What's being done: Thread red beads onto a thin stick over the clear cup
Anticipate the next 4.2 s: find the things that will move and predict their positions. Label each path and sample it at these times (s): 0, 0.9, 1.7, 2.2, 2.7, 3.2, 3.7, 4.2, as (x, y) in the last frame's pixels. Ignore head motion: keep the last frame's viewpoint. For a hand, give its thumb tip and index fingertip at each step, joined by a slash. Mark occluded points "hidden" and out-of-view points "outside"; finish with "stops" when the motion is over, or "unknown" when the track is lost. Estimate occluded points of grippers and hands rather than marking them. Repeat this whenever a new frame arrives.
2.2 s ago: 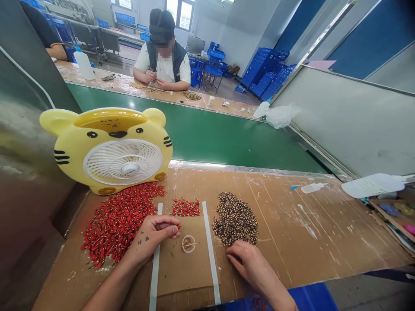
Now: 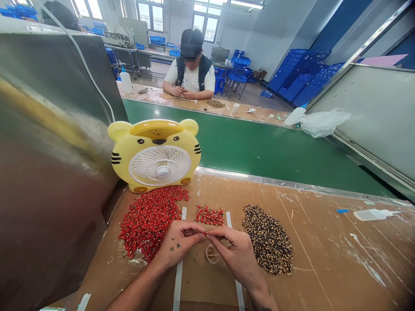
red bead: (205, 234) (206, 211) hidden hidden hidden hidden hidden hidden
red bead: hidden hidden hidden hidden hidden (191, 209) (201, 231) (204, 233)
left hand: (206, 237)/(206, 235) (202, 213)/(209, 214) (178, 210)/(183, 215) (177, 212)/(181, 217) (178, 211)/(182, 212) (189, 210)/(194, 208) (201, 235)/(200, 230) (205, 234)/(205, 229)
right hand: (210, 235)/(207, 236) (231, 239)/(228, 242) (222, 252)/(221, 254) (221, 255)/(218, 257) (221, 254)/(219, 255) (218, 254)/(218, 259) (216, 250)/(218, 258) (220, 251)/(221, 259)

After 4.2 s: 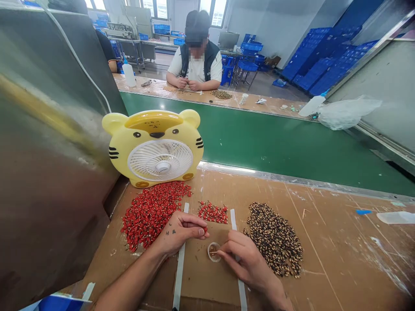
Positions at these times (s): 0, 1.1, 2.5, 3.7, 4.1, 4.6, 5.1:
thin wooden stick: (215, 252) (221, 240) (215, 251) stops
red bead: (206, 231) (205, 229) (205, 228) (208, 230) (208, 230) (207, 226) (222, 213)
small black and gold piece: hidden hidden (244, 232) (211, 230) (210, 230) (209, 226) hidden
left hand: (206, 232)/(206, 227) (207, 234)/(206, 228) (206, 231)/(205, 227) (208, 231)/(211, 230) (207, 231)/(210, 230) (208, 228)/(210, 228) (182, 209)/(186, 208)
right hand: (222, 250)/(223, 258) (231, 236)/(234, 248) (249, 233)/(245, 237) (213, 231)/(212, 235) (213, 232)/(209, 233) (209, 227)/(209, 230) (224, 214)/(221, 214)

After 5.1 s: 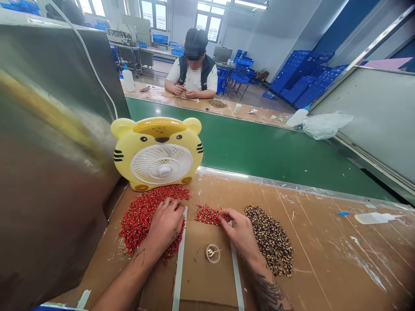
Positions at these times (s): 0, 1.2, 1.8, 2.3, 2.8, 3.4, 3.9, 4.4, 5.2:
thin wooden stick: (215, 251) (213, 253) (212, 251) (211, 252) (212, 251) (217, 230) (213, 230) (216, 252) (216, 252)
red bead: hidden hidden (196, 219) (199, 225) (202, 229) stops
left hand: (181, 212)/(184, 211) (183, 213)/(183, 218) (197, 219)/(197, 215) (200, 228)/(198, 219) (204, 233)/(203, 227) stops
right hand: (221, 216)/(219, 217) (215, 252)/(217, 258) (215, 250)/(216, 256) (216, 251)/(218, 260) (216, 249)/(218, 257) (228, 231)/(228, 241) (223, 229)/(225, 240) (235, 235)/(234, 241) (244, 239)/(241, 244)

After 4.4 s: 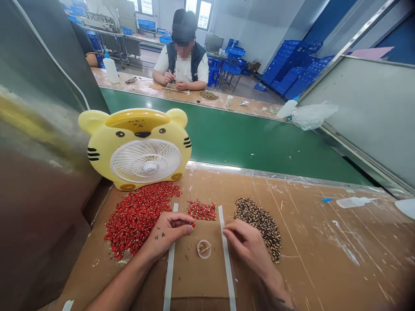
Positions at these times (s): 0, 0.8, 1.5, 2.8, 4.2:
small black and gold piece: hidden hidden (218, 220) (196, 226) hidden
left hand: (194, 229)/(195, 224) (194, 229)/(195, 224) (196, 230)/(194, 224) (195, 229)/(196, 227) (173, 209)/(179, 210)
right hand: (226, 229)/(225, 236) (235, 231)/(232, 236) (223, 224)/(219, 226) (197, 228)/(195, 231) (215, 238)/(214, 240)

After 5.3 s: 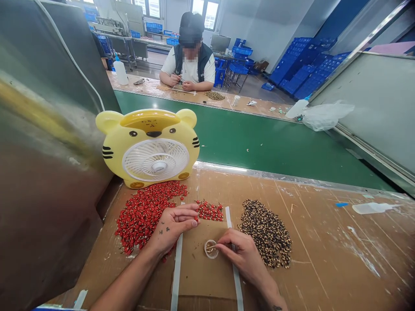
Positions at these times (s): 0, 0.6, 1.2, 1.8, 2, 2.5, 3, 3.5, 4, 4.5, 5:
thin wooden stick: (213, 247) (210, 247) (213, 248) (212, 229) (210, 229) (212, 246) stops
red bead: (196, 219) (198, 223) (200, 226) (203, 228) (202, 229) (203, 228) (202, 228) (204, 229) (204, 230) (205, 231) (206, 234)
small black and gold piece: hidden hidden hidden hidden hidden hidden hidden hidden (242, 238) (226, 233) (208, 234)
left hand: (198, 223)/(198, 215) (198, 223)/(197, 219) (202, 227)/(201, 224) (204, 230)/(206, 226) (205, 231)/(207, 228) (204, 231)/(206, 227) (202, 230)/(205, 228) (203, 232)/(205, 229) (204, 232)/(205, 229) (207, 233)/(208, 230) (209, 236)/(210, 233)
right hand: (216, 244)/(219, 251) (215, 247)/(216, 253) (220, 245)/(223, 253) (223, 227)/(223, 237) (221, 226)/(221, 236) (219, 240)/(228, 251) (223, 239)/(226, 242) (247, 248)/(241, 249) (247, 241)/(246, 247) (229, 234)/(224, 236) (211, 235)/(208, 238)

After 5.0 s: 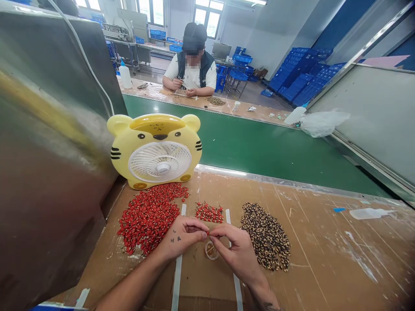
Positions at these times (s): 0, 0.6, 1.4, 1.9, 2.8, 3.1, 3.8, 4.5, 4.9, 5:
thin wooden stick: (213, 249) (213, 249) (213, 249) (213, 249) (211, 249) (212, 247) (220, 239) (220, 233) (217, 250) (217, 250)
red bead: (207, 234) (207, 232) (222, 212) hidden hidden hidden hidden hidden hidden hidden
red bead: hidden hidden hidden hidden (193, 215) (197, 217) (206, 231) stops
left hand: (211, 237)/(211, 234) (207, 235)/(209, 233) (182, 210)/(184, 209) (180, 210)/(184, 212) (194, 216)/(193, 211) (198, 218)/(196, 215) (208, 234)/(208, 230) stops
right hand: (212, 236)/(210, 239) (212, 233)/(208, 234) (225, 212)/(221, 214) (230, 221)/(227, 223) (213, 248)/(215, 254) (215, 249)/(219, 256) (227, 234)/(230, 246) (229, 229)/(231, 241) (235, 235)/(234, 243) (247, 235)/(243, 238)

